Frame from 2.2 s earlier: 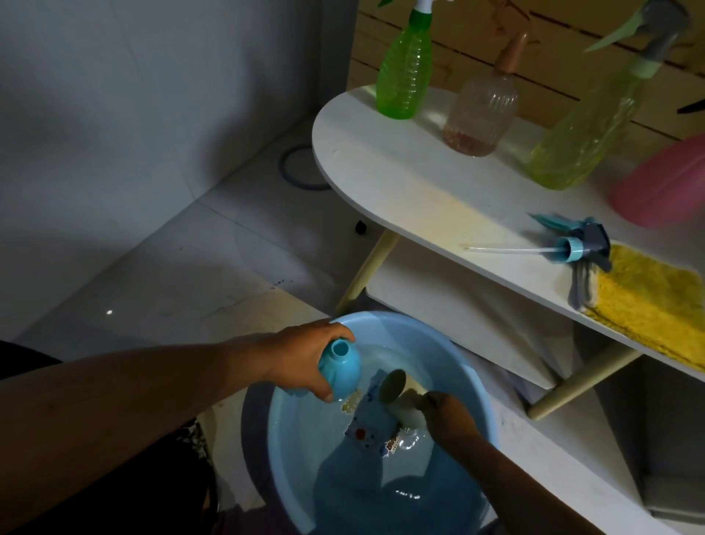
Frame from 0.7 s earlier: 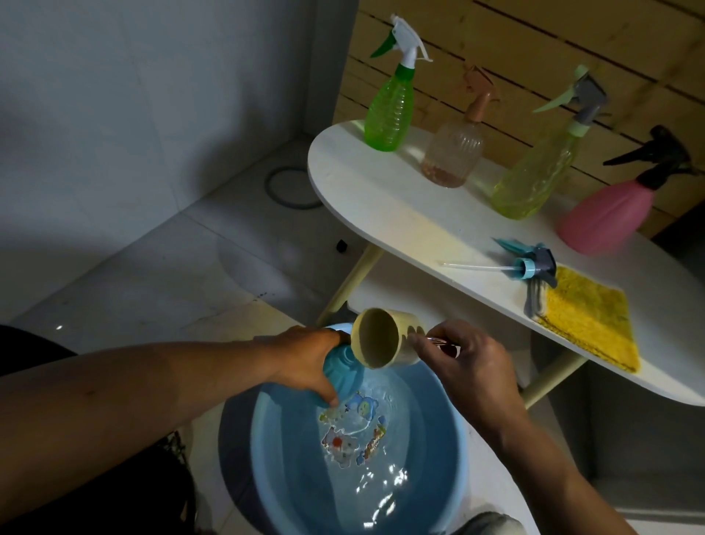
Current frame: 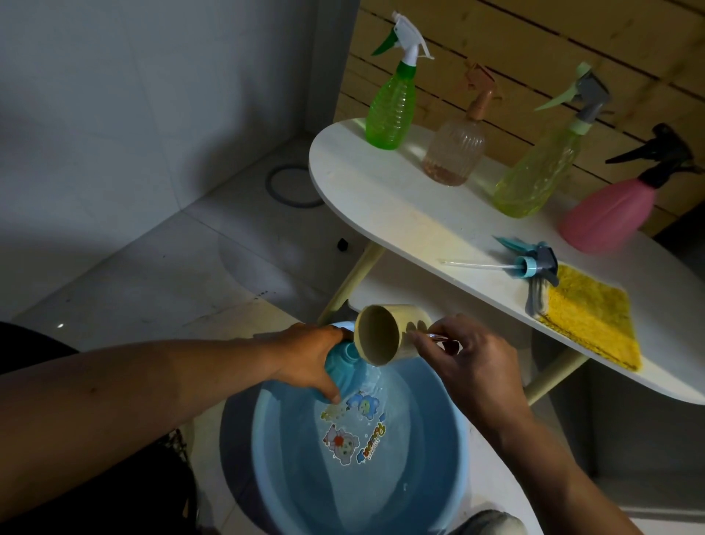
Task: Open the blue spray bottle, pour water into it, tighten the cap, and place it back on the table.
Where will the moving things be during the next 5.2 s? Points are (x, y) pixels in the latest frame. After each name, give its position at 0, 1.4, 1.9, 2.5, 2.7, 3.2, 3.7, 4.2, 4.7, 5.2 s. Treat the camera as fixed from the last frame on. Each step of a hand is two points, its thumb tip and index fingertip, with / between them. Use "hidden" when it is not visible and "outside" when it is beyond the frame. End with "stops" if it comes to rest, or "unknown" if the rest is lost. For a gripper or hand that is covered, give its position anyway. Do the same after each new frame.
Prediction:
blue spray bottle body: (345, 370) (344, 370) (344, 371) (344, 372) (344, 372) (336, 373) (328, 371) (324, 379) (330, 379) (339, 380)
cream mug with ring handle: (391, 334) (394, 324) (392, 322) (388, 320) (386, 320) (398, 373) (396, 413) (375, 402) (387, 352) (386, 347)
left hand: (344, 399)/(356, 344) (343, 397)/(356, 340) (342, 395)/(356, 340) (344, 401)/(358, 344) (345, 402)/(359, 345) (334, 399)/(348, 342) (327, 393)/(340, 343) (321, 405)/(339, 347) (325, 407)/(344, 348) (338, 414)/(353, 353)
right hand: (413, 334)/(424, 342) (409, 329)/(418, 331) (405, 336)/(416, 334) (405, 337)/(415, 339) (402, 341)/(413, 341) (421, 366)/(422, 389) (396, 424)/(395, 415) (395, 401)/(397, 417) (418, 354)/(430, 378) (416, 345)/(432, 364)

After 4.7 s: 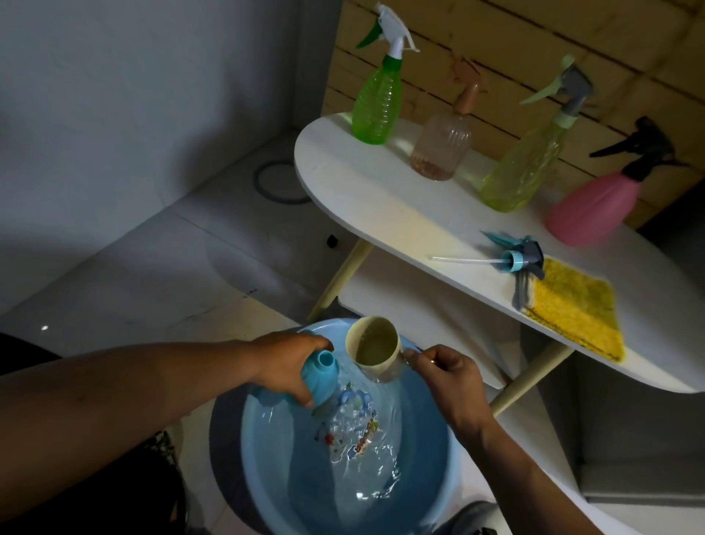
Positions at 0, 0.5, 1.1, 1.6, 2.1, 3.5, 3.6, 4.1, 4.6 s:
cream mug with ring handle: (376, 349) (374, 343) (371, 341) (373, 339) (374, 335) (372, 328) (370, 329) (366, 325) (390, 364)
left hand: (314, 405)/(334, 346) (328, 412)/(342, 350) (331, 408)/(342, 350) (333, 405)/(342, 351) (329, 409)/(339, 352) (330, 407)/(343, 348) (330, 407)/(341, 350) (329, 410)/(342, 353) (316, 404)/(335, 344)
right hand: (407, 349)/(419, 374) (404, 341)/(420, 360) (394, 343)/(406, 351) (392, 342)/(407, 350) (392, 341)/(402, 344) (388, 344)/(398, 343) (386, 347)/(396, 345) (386, 350)/(397, 353) (412, 360)/(411, 377)

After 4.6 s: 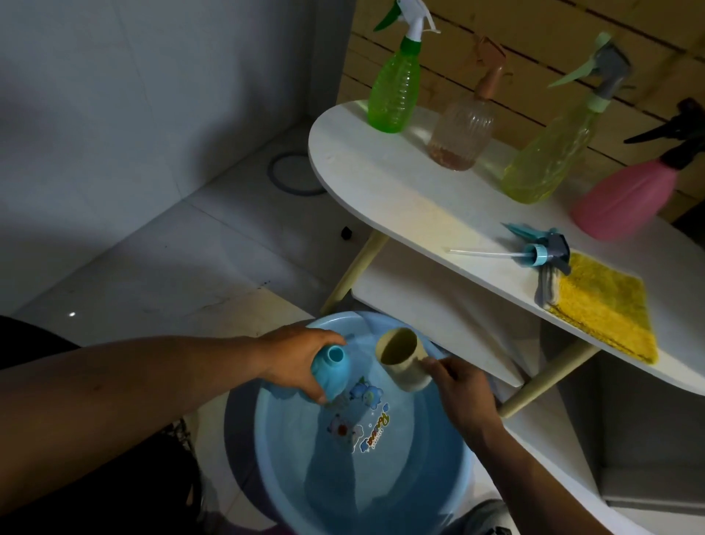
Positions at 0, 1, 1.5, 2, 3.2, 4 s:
cream mug with ring handle: (403, 359) (377, 382) (389, 338) (382, 340) (385, 328) (382, 318)
left hand: (328, 397)/(348, 337) (311, 397)/(335, 347) (321, 408)/(337, 349) (341, 403)/(350, 341) stops
right hand: (426, 356)/(425, 372) (397, 383)/(398, 400) (419, 341)/(430, 362) (408, 341)/(421, 352) (403, 335)/(409, 337) (400, 339)/(412, 342)

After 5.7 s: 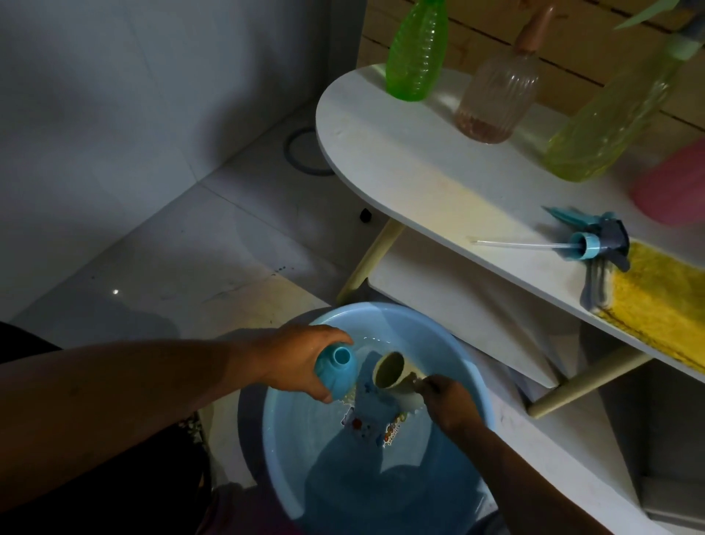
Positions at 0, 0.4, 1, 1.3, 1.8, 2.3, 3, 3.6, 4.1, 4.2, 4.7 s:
blue spray bottle body: (337, 371) (339, 377) (350, 379) (348, 377) (351, 374) (353, 373) (354, 374) (355, 374) (357, 374) (358, 375) (362, 365)
cream mug with ring handle: (398, 379) (405, 351) (390, 357) (387, 355) (391, 348) (397, 344) (398, 337) (403, 333) (428, 324) (418, 314) (405, 119)
left hand: (335, 393)/(353, 338) (336, 407)/(358, 344) (351, 409)/(364, 351) (351, 407)/(362, 352) (353, 404)/(364, 347) (356, 404)/(366, 346) (355, 408)/(367, 346) (356, 406)/(370, 345) (356, 407)/(373, 340) (356, 405)/(374, 339) (362, 400)/(377, 326)
right hand: (417, 383)/(419, 399) (436, 356)/(445, 377) (429, 355)/(444, 370) (422, 358)/(431, 360) (421, 353)/(430, 351) (422, 353)/(433, 349) (421, 351)/(435, 348) (435, 347)/(446, 350) (458, 340)/(465, 347) (463, 335)/(467, 343) (494, 139)/(471, 175)

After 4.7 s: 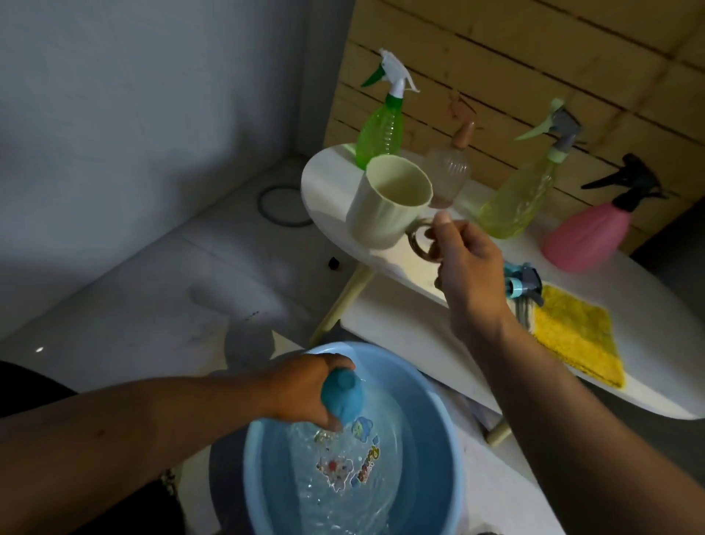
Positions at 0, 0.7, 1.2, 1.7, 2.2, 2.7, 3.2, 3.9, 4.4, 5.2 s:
blue spray bottle body: (343, 396) (339, 377) (342, 377) (349, 377) (359, 375) (357, 376) (374, 382) (389, 396) (432, 338) (488, 254)
cream mug with ring handle: (388, 202) (341, 185) stops
blue and grey spray head with tube: (522, 282) (522, 282) (522, 282) (518, 281) (498, 267) (446, 248) (395, 332) (402, 354) (466, 272) (538, 177)
left hand: (344, 429)/(354, 360) (339, 404)/(347, 340) (342, 405)/(350, 341) (349, 405)/(359, 343) (362, 404)/(372, 345) (362, 404)/(371, 345) (382, 409)/(389, 355) (399, 428)/(401, 379) (436, 364)/(444, 314) (507, 269)/(505, 223)
right hand: (443, 212)/(429, 236) (379, 180)/(375, 203) (375, 176)/(375, 203) (518, 267)/(551, 303) (486, 272)/(501, 282) (427, 275)/(467, 264) (388, 351)/(422, 328) (402, 378)/(424, 348) (451, 308)/(492, 255) (517, 205)/(566, 174)

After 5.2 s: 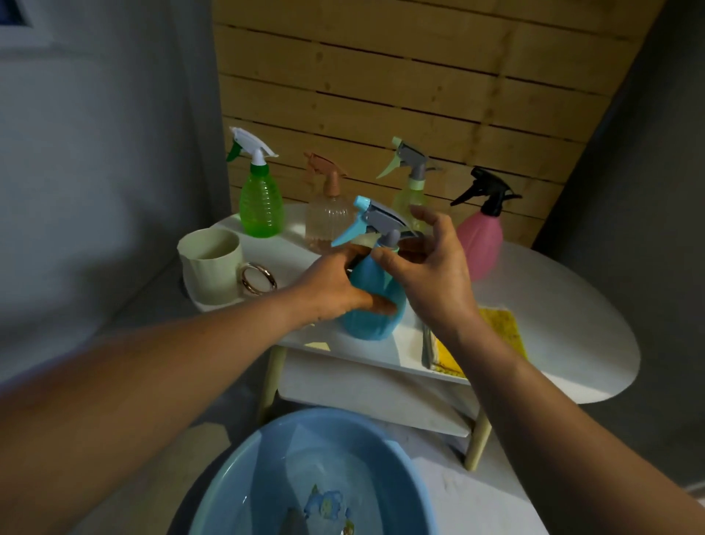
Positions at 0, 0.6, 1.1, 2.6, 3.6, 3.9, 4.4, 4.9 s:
blue spray bottle body: (373, 297) (374, 296) (374, 295) (372, 296) (373, 296) (376, 293) (380, 288) (493, 238)
blue and grey spray head with tube: (380, 220) (382, 220) (382, 223) (376, 225) (380, 221) (379, 220) (389, 219) (525, 169)
left hand: (392, 308)/(382, 261) (392, 310)/(376, 255) (384, 311)/(377, 257) (384, 312)/(374, 245) (396, 317)/(380, 256) (394, 301)/(364, 256) (390, 308)/(371, 268) (482, 252)/(467, 231)
right hand: (374, 248)/(412, 207) (376, 248)/(414, 210) (377, 254)/(387, 244) (377, 246)/(385, 246) (377, 244)/(389, 245) (380, 243)/(394, 245) (360, 267)/(394, 246) (475, 238)/(518, 208)

